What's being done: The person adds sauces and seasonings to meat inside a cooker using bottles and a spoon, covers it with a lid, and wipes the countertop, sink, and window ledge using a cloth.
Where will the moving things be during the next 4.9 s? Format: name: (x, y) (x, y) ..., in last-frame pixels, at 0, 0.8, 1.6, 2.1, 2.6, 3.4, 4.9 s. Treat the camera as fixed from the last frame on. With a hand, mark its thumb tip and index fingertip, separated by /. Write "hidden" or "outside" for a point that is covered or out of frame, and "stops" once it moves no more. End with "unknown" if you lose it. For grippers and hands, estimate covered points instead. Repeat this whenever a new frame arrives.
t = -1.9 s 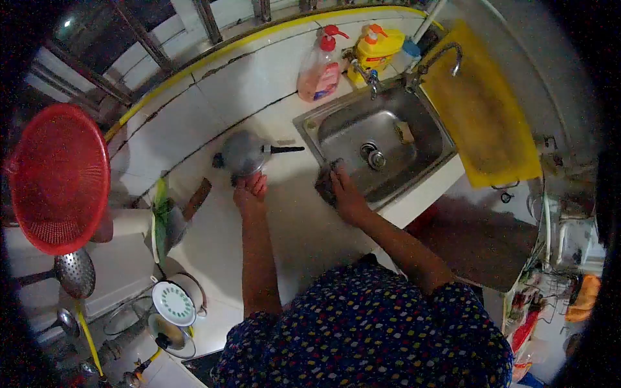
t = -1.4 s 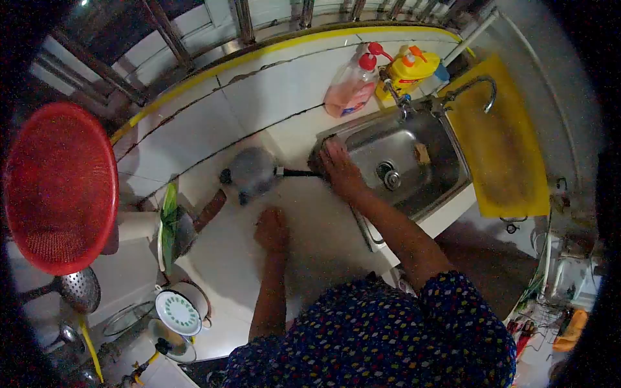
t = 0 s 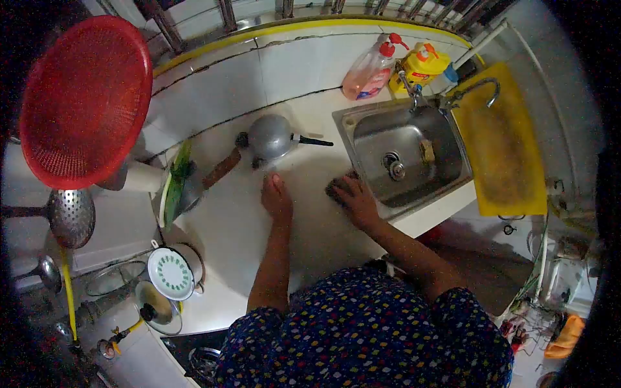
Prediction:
gray cleaning cloth: (339, 188) (322, 140) (329, 220) (309, 201) (359, 149) (424, 201) (450, 156)
left hand: (276, 177)/(277, 176) (284, 178)/(280, 176) (271, 175)/(273, 175) (267, 176)/(272, 175) (276, 178)/(280, 179) (281, 174)/(282, 173) (429, 102)/(434, 92)
right hand: (341, 200)/(333, 188) (316, 158)/(313, 144) (333, 231)/(323, 219) (312, 214)/(303, 203) (364, 161)/(358, 149) (410, 217)/(411, 204) (444, 162)/(449, 155)

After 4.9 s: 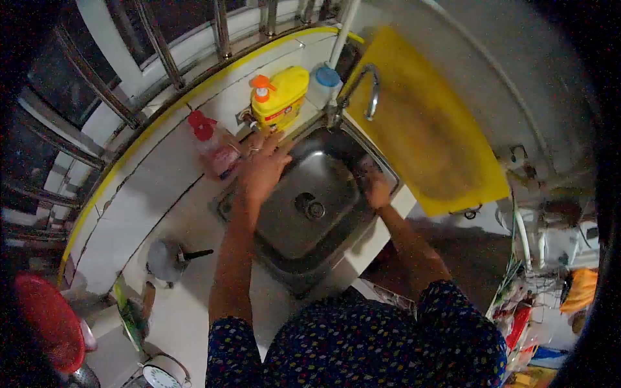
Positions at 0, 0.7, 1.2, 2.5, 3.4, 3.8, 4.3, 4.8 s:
gray cleaning cloth: (365, 172) (287, 182) (294, 183) (287, 185) (293, 187) (298, 184) (291, 185) (293, 189)
left hand: (286, 155)/(287, 138) (276, 181)/(270, 176) (290, 176)/(294, 173) (287, 177)/(281, 176) (292, 193)/(288, 187) (297, 177)/(291, 174) (290, 177)/(283, 177) (292, 179)/(281, 175)
right hand: (360, 183)/(364, 171) (288, 172)/(285, 171) (294, 175)/(287, 176) (280, 193)/(280, 187) (289, 182)/(289, 175) (296, 185)/(298, 179) (285, 191)/(287, 183) (290, 190)/(289, 178)

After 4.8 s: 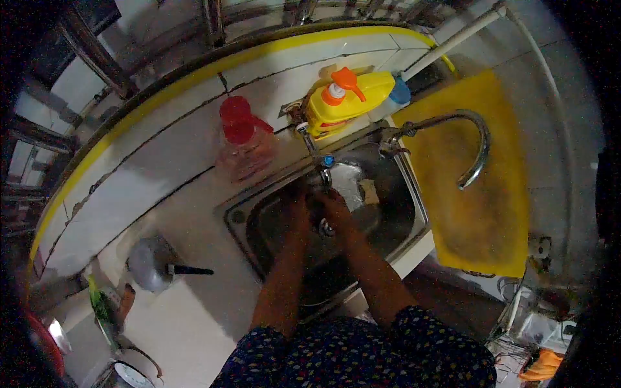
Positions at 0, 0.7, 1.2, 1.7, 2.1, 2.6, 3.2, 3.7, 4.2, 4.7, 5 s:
gray cleaning cloth: (315, 203) (308, 197) (307, 254) (330, 254) (330, 242) (341, 269) (329, 257) (332, 266) (332, 304) (331, 340) (248, 348)
left hand: (314, 188)/(303, 179) (320, 201)/(316, 191) (316, 258)/(314, 250) (328, 260)/(328, 248) (338, 244)/(330, 226) (334, 269)/(358, 260) (329, 273)/(331, 254) (335, 280)/(341, 255) (318, 314)/(312, 293) (305, 328)/(307, 311) (239, 332)/(239, 308)
right hand: (314, 207)/(315, 192) (358, 177)/(359, 159) (350, 195)/(361, 180) (334, 247)/(330, 223) (324, 247)/(318, 244) (335, 255)/(325, 251) (333, 265)/(336, 256) (336, 281)/(340, 258) (353, 305)/(355, 291) (386, 345)/(373, 340) (271, 376)/(260, 378)

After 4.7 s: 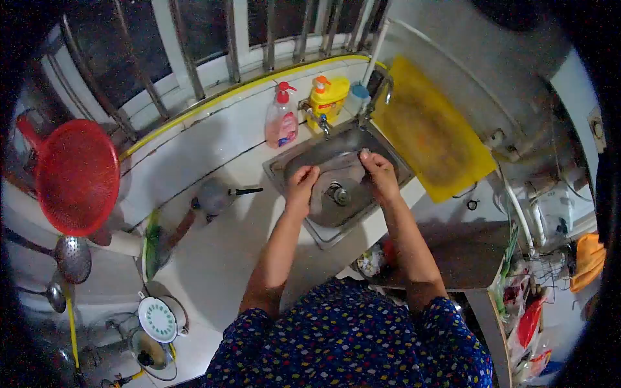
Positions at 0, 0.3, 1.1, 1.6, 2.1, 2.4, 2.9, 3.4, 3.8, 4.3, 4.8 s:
gray cleaning cloth: (338, 177) (287, 177) (144, 140) (247, 114) (176, 113) (179, 104) (204, 92) (214, 90) (237, 87) (247, 76) (244, 85)
left hand: (320, 168)/(321, 168) (283, 169)/(283, 164) (163, 125)/(154, 117) (231, 126)/(228, 116) (160, 112)/(152, 110) (164, 115)/(161, 117) (161, 115)/(156, 117) (163, 116)/(154, 114) (204, 91)/(189, 84) (207, 94)/(196, 97) (204, 93)/(194, 95)
right hand: (364, 154)/(359, 163) (301, 204)/(293, 192) (301, 218)/(292, 213) (256, 114)/(252, 116) (176, 124)/(170, 108) (186, 118)/(175, 106) (208, 102)/(200, 89) (226, 102)/(209, 90) (249, 98)/(237, 86) (249, 76)/(246, 65) (250, 88)/(243, 77)

